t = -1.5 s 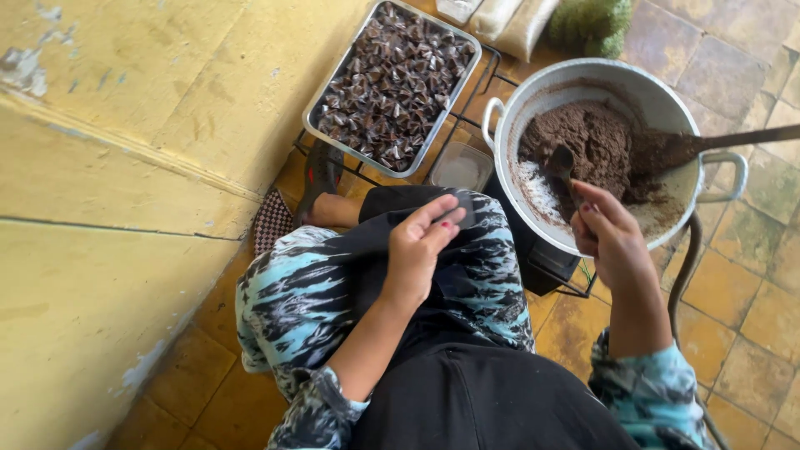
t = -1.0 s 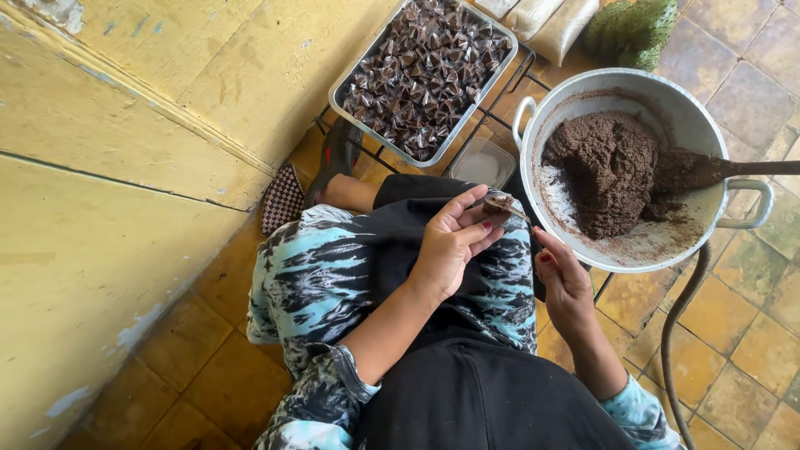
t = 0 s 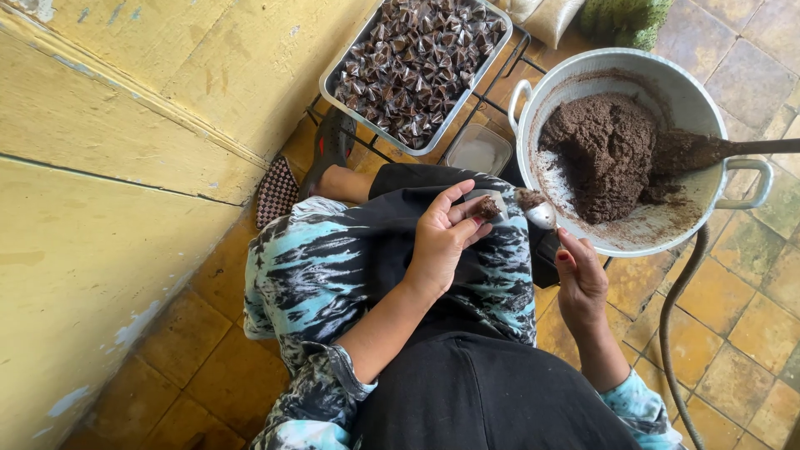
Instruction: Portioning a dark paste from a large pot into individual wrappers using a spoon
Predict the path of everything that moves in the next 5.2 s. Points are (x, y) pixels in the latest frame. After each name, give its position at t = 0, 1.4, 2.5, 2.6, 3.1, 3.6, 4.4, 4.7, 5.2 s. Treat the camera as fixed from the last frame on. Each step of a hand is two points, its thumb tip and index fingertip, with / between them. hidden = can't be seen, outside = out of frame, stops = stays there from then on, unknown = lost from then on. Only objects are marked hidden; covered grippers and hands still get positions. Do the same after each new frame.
metal spoon: (552, 226) (624, 235) stops
clear plastic wrapper for paste: (490, 207) (490, 225) (508, 241) (509, 238) (495, 207) (520, 200) (510, 213) (509, 216) (497, 189)
left hand: (480, 219)/(473, 181) (474, 217)/(477, 207) (504, 247)/(506, 225) (501, 240)/(502, 219) (486, 211)/(488, 191) (504, 204)/(508, 184) (495, 210)/(504, 196) (498, 215)/(504, 195) (492, 190)/(493, 172)
right hand: (560, 253)/(560, 229) (509, 244)/(508, 226) (526, 242)/(525, 220) (525, 251)/(529, 230) (523, 216)/(523, 213) (557, 212)/(584, 186) (550, 219)/(483, 141) (533, 220)/(491, 139) (494, 205)/(507, 183)

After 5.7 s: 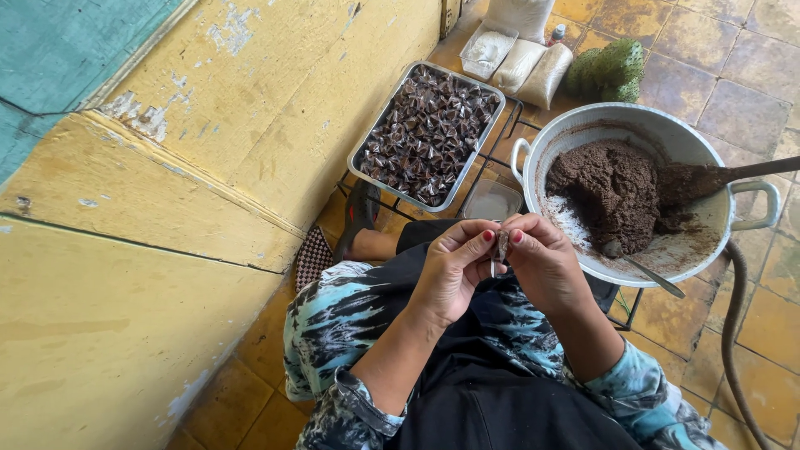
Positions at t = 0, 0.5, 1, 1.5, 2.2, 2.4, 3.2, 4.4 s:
clear plastic wrapper for paste: (500, 246) (503, 246) (493, 232) (496, 231) (497, 234) (500, 238) (498, 235) (486, 224)
left hand: (489, 233)/(496, 228) (492, 231)/(496, 229) (485, 224)/(486, 213) (485, 227)/(487, 218) (490, 230)/(494, 219) (487, 231)/(473, 209) (491, 235)/(491, 222) (480, 228)/(469, 203)
right hand: (516, 234)/(508, 234) (515, 229)/(511, 226) (500, 240)/(501, 218) (499, 238)/(502, 219) (537, 224)/(509, 206) (513, 224)/(502, 230) (505, 232)/(503, 227) (511, 216)/(500, 217)

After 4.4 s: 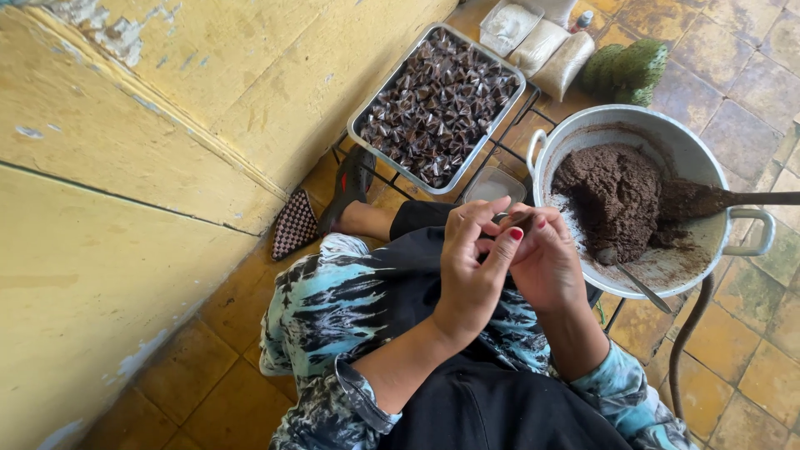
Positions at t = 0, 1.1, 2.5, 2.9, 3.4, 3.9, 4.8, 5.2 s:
metal spoon: (631, 278) (631, 278) (631, 278) (633, 272) (615, 217) (600, 206) (602, 218) (585, 231)
clear plastic wrapper for paste: hidden hidden (544, 274) (545, 262) (550, 259) (554, 255) (561, 263) (562, 263)
left hand: (515, 230)/(503, 199) (496, 201)/(499, 215) (531, 278)/(541, 253) (529, 261)/(544, 233) (535, 261)/(547, 236) (539, 260)/(554, 239) (545, 264)/(560, 246) (544, 264)/(561, 247)
right hand: (539, 218)/(526, 216) (516, 252)/(515, 245) (552, 279)/(559, 255) (650, 298)/(655, 289) (614, 237)/(613, 223) (599, 222)/(599, 210) (606, 232)/(603, 219) (592, 235)/(587, 238)

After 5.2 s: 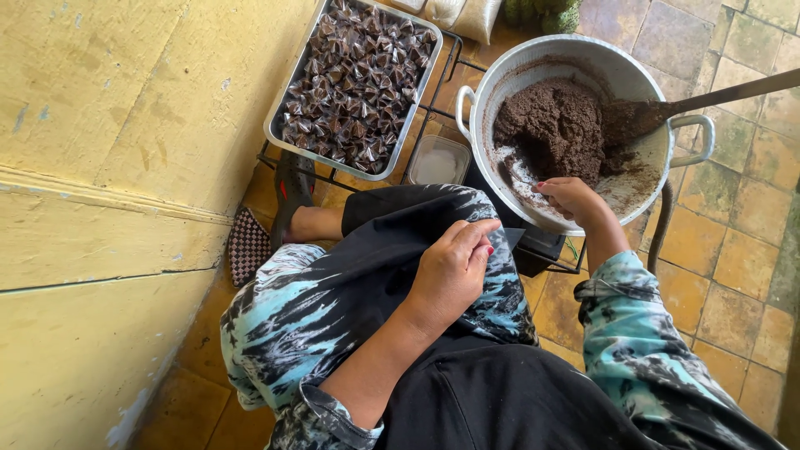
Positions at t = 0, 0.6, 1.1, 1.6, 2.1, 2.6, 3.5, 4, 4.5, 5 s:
metal spoon: (535, 183) (543, 183) (542, 181) (540, 192) (550, 177) (520, 224) (490, 223) (519, 222) (519, 230) (577, 207)
clear plastic wrapper for paste: (504, 239) (504, 239) (499, 239) (498, 237) (481, 229) (460, 214) stops
left hand: (487, 244)/(499, 223) (487, 244)/(499, 223) (481, 244)/(496, 221) (477, 240)/(493, 222) (462, 233)/(474, 217) (460, 231)/(459, 194) (448, 232)/(431, 193) (449, 235)/(436, 195) (455, 236)/(442, 194) (442, 234)/(424, 187)
right hand: (542, 186)/(539, 188) (551, 192)/(552, 192) (553, 191)/(549, 185) (552, 204)/(551, 203) (566, 195)/(558, 183) (533, 238)/(524, 217) (505, 248)/(507, 228) (531, 238)/(533, 220) (533, 242)/(531, 223) (589, 220)/(584, 209)

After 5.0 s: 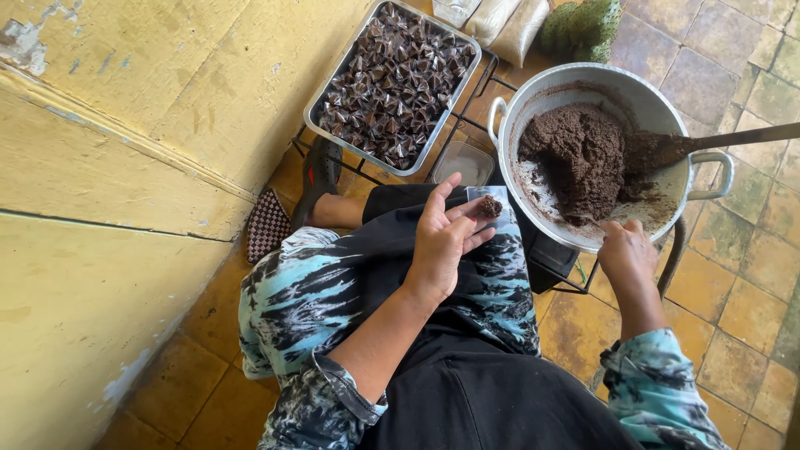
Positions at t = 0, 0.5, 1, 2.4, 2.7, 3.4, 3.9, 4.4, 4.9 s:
metal spoon: (596, 224) (616, 240) stops
clear plastic wrapper for paste: (488, 207) (492, 214) (501, 232) (509, 225) (512, 224) (510, 230) (504, 207) (494, 212) (497, 226)
left hand: (471, 220)/(459, 175) (475, 209)/(476, 189) (486, 217)/(491, 214) (504, 222)/(504, 207) (506, 229)/(509, 209) (500, 232)/(506, 213) (499, 224)/(498, 198) (470, 199)/(485, 186) (491, 209)/(493, 207)
right hand: (606, 238)/(602, 228) (508, 230)/(504, 213) (522, 242)/(512, 224) (525, 229)/(527, 226) (537, 230)/(547, 203) (534, 223)/(477, 185) (518, 210)/(510, 176) (504, 208)/(501, 205) (510, 207)/(507, 213)

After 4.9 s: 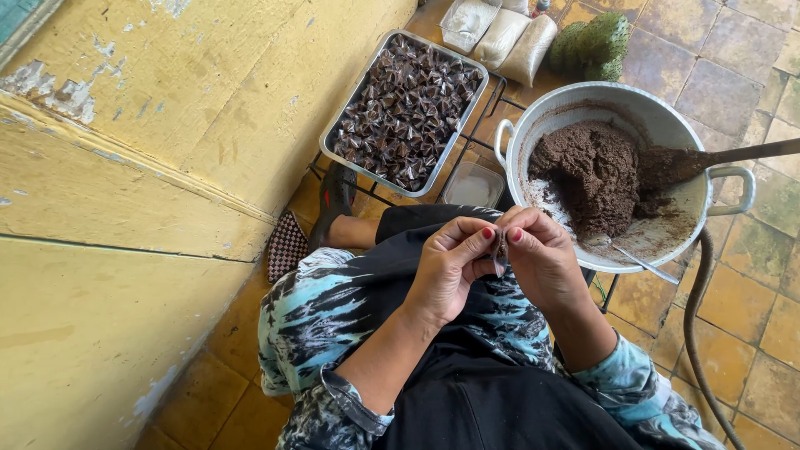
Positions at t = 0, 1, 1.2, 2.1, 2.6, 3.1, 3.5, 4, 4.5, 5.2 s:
clear plastic wrapper for paste: (499, 247) (492, 230) (493, 232) (493, 236) (490, 233) (492, 234) (494, 236) (485, 224) hidden hidden
left hand: (491, 231)/(494, 229) (481, 227)/(484, 214) (480, 228)/(484, 216) (482, 233)/(484, 221) (476, 227)/(471, 212) (481, 231)/(481, 222) (485, 234)/(486, 220) (475, 231)/(468, 204) (484, 241)/(497, 225) (483, 218)/(494, 210)
right hand: (510, 228)/(509, 234) (502, 237)/(501, 217) (505, 235)/(504, 220) (502, 232)/(500, 225) (504, 224)/(494, 225) (503, 228)/(503, 228) (501, 232)/(501, 229) (509, 216)/(501, 214) (428, 140)/(431, 125) (482, 304)/(497, 271)

